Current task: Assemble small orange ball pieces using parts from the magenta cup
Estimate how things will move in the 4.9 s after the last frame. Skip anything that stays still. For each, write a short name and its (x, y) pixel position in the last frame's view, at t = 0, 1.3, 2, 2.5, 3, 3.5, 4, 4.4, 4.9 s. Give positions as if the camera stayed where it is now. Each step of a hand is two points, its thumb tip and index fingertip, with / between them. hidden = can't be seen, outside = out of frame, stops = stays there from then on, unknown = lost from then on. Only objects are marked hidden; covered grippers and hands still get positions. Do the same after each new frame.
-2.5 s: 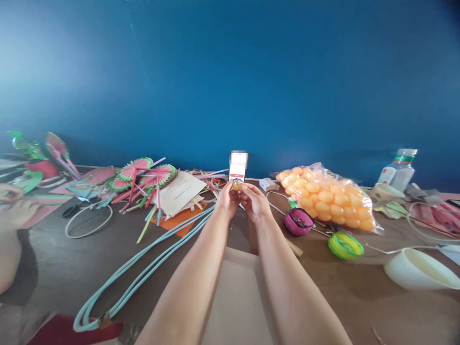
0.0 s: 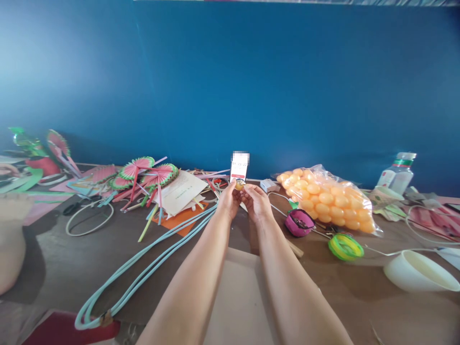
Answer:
small orange ball piece: (239, 187) (239, 187) (240, 188) (241, 188) (238, 187) (240, 188) (228, 185) (224, 188) (223, 189)
wooden-handled hammer: (295, 249) (295, 249) (295, 249) (295, 249) (295, 249) (295, 249) (271, 227) (271, 226) (267, 205)
left hand: (236, 177)/(242, 182) (238, 178)/(243, 183) (237, 179)/(243, 183) (239, 180)/(245, 185) (234, 179)/(242, 184) (239, 179)/(244, 185) (222, 183)/(229, 182) (218, 185)/(224, 186) (216, 185)/(220, 186)
right hand: (245, 185)/(247, 187) (243, 186)/(246, 190) (249, 180)/(248, 188) (247, 182)/(248, 188) (248, 181)/(247, 188) (245, 184)/(249, 190) (244, 204)/(249, 200) (248, 208)/(249, 204) (249, 191)/(248, 183)

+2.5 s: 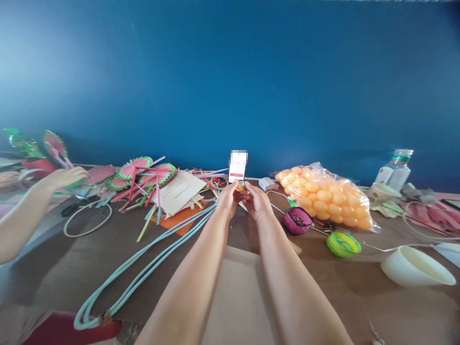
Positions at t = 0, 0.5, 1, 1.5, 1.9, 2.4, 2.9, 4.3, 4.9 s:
small orange ball piece: (239, 187) (236, 186) (238, 187) (227, 184) (222, 187) stops
wooden-handled hammer: (295, 247) (295, 247) (295, 247) (269, 225) (270, 224) (265, 204) (263, 206) stops
left hand: (237, 178)/(243, 184) (232, 178)/(240, 182) (237, 177)/(242, 184) (220, 182)/(227, 181) (216, 184)/(222, 184) (214, 185)/(219, 185) stops
right hand: (245, 181)/(246, 187) (245, 179)/(245, 186) (243, 182)/(247, 189) (242, 202)/(247, 199) (247, 207)/(248, 203) (247, 189)/(246, 182) (245, 191)/(244, 185) stops

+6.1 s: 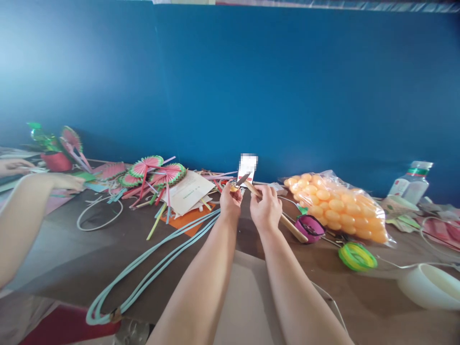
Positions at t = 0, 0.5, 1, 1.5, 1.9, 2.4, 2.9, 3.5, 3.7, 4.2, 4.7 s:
small orange ball piece: (233, 187) (231, 187) (232, 188) (231, 188) (231, 188) (232, 188) (232, 188) (230, 188) (229, 191) (238, 188) (248, 189)
wooden-handled hammer: (275, 211) (274, 210) (273, 212) (274, 213) (273, 212) (273, 212) (273, 212) (276, 215) (283, 227) (279, 232) (306, 255)
left hand: (228, 183)/(232, 183) (225, 184)/(231, 185) (225, 184)/(231, 186) (224, 185)/(231, 186) (225, 185)/(232, 187) (225, 185)/(232, 187) (226, 185)/(233, 186) (223, 186)/(230, 187) (221, 187)/(229, 188) (230, 183)/(239, 185) (243, 182)/(252, 187)
right hand: (257, 193)/(255, 188) (255, 193)/(254, 188) (255, 195)/(253, 190) (254, 195)/(253, 190) (255, 195)/(253, 190) (255, 195)/(253, 189) (255, 194)/(254, 188) (257, 197)/(256, 192) (259, 205)/(258, 200) (256, 209)/(255, 207) (255, 187)/(251, 184)

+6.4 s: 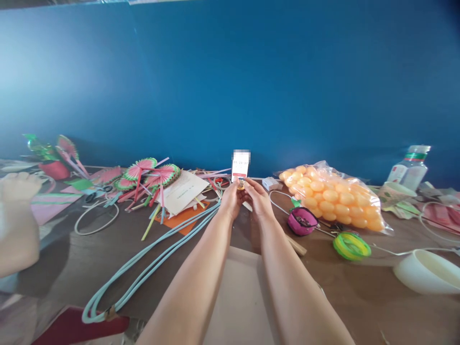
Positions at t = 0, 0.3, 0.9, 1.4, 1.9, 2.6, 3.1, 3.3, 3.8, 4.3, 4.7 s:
left hand: (237, 175)/(245, 181) (237, 175)/(246, 181) (239, 176)/(246, 181) (236, 174)/(246, 181) (243, 177)/(248, 182) (239, 177)/(246, 183) (242, 178)/(246, 182) (242, 178)/(247, 182) (241, 178)/(246, 182) (245, 178)/(248, 180) (247, 180)/(249, 180)

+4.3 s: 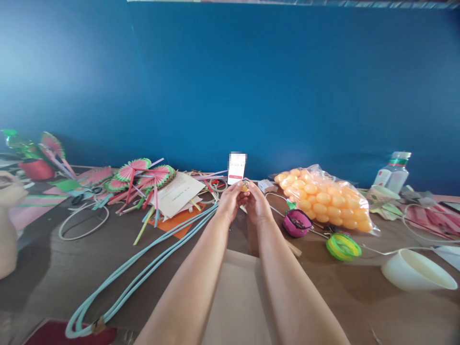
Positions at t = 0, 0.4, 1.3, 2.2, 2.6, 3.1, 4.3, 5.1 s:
left hand: (242, 180)/(245, 182) (244, 182)/(246, 182) (242, 182)/(244, 184) (249, 187)/(251, 186) (244, 184)/(246, 185) (242, 183)/(246, 185) (241, 182)/(244, 185) (238, 181)/(242, 184)

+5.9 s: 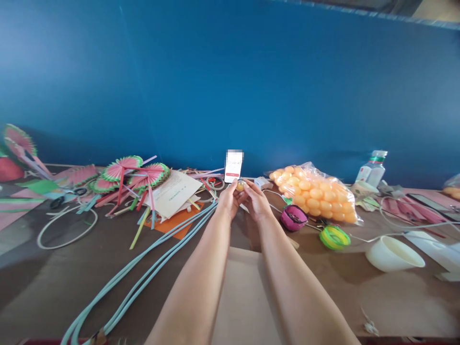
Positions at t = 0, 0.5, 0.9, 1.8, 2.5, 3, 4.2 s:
small orange ball piece: (239, 187) (234, 187) (228, 190) (225, 187) (223, 188) (218, 186) (226, 189)
wooden-handled hammer: (293, 242) (293, 242) (260, 218) (264, 206) (264, 206) (261, 223) (262, 228)
left hand: (237, 177)/(241, 180) (230, 182)/(235, 184) (223, 183)/(226, 186) (218, 182)/(222, 184) (218, 182)/(220, 184) (212, 182)/(215, 183) (221, 184)/(223, 186)
right hand: (244, 184)/(243, 180) (261, 169)/(261, 167) (257, 218)/(260, 215) (260, 206)/(261, 200) (261, 206)/(262, 200) (257, 219)/(256, 219) (297, 215)/(296, 217)

